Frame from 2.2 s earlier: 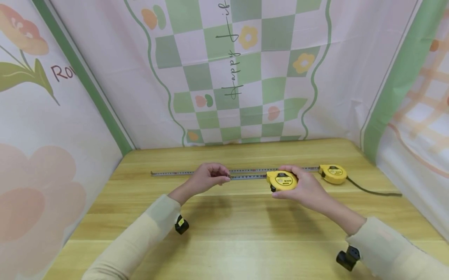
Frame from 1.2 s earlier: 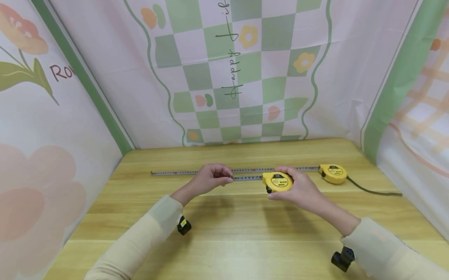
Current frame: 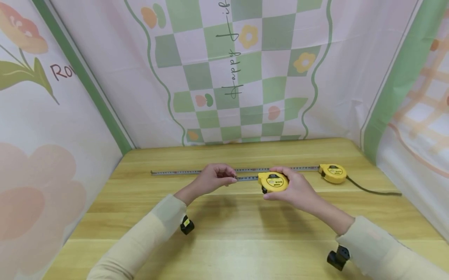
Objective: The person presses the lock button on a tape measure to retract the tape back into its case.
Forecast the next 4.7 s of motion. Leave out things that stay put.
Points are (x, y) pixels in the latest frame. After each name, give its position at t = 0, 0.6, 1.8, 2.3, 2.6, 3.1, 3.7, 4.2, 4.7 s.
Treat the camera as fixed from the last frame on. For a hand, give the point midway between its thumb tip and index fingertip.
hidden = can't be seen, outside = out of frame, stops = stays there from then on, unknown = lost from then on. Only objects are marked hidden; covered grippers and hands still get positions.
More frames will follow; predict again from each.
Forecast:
yellow tape measure: (273, 182) (271, 183) (267, 183) (266, 184) (266, 184) (264, 184) stops
left hand: (245, 180) (247, 181) (252, 181) (253, 181) (254, 181) stops
right hand: (276, 182) (274, 183) (270, 184) (269, 184) (269, 184) (267, 185) stops

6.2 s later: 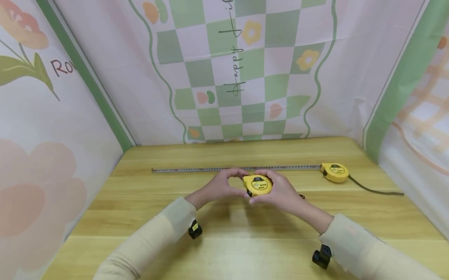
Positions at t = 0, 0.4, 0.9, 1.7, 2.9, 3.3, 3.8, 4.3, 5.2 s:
yellow tape measure: (258, 185) (256, 187) (255, 189) (253, 193) (251, 198) stops
left hand: (259, 186) (258, 189) (257, 191) (254, 194) (253, 199) (253, 200) (253, 202) (254, 201) (252, 198)
right hand: (261, 187) (260, 189) (260, 190) (260, 194) (259, 199) (259, 201) (259, 202) (259, 201) (261, 199)

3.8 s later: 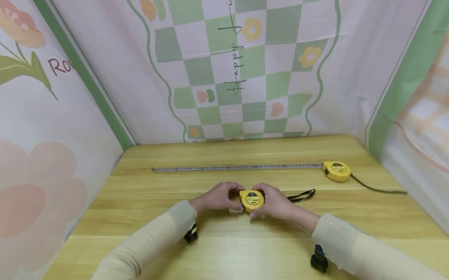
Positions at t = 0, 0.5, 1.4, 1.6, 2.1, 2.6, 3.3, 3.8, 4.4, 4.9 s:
left hand: (254, 201) (255, 201) (253, 198) (252, 195) (242, 185) (220, 174) (183, 164) (167, 164) (162, 167) (165, 171)
right hand: (260, 202) (260, 201) (262, 198) (264, 196) (274, 186) (297, 173) (330, 163) (340, 164) (344, 169) (343, 171)

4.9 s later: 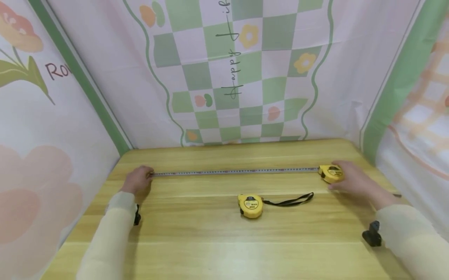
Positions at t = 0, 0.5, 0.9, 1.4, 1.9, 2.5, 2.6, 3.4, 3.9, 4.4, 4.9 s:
yellow tape measure: (332, 173) (330, 173) (328, 173) (327, 172) (327, 172) (328, 171) (328, 170) (339, 159) (346, 155) (352, 155) (354, 155)
left hand: (162, 176) (162, 176) (161, 176) (160, 177) (160, 177) (161, 175) (161, 175) (162, 170) (163, 168) (164, 166) (163, 164)
right hand: (339, 174) (333, 172) (332, 172) (331, 171) (331, 171) (334, 170) (334, 169) (345, 159) (350, 154) (356, 154) (356, 155)

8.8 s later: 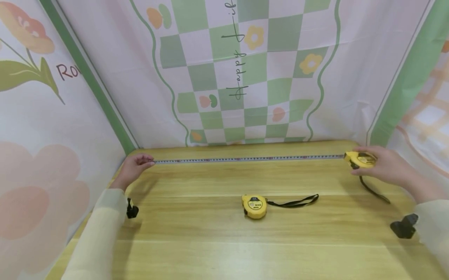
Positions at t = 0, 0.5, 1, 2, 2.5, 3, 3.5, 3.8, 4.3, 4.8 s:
yellow tape measure: (361, 159) (360, 160) (362, 159) (358, 158) (359, 158) (356, 157) (356, 157) (355, 156) stops
left hand: (163, 162) (163, 162) (163, 160) (167, 158) (168, 157) (171, 157) (171, 157) (172, 157) stops
right hand: (361, 161) (361, 160) (363, 159) (359, 157) (359, 157) (357, 157) (357, 156) (357, 156) stops

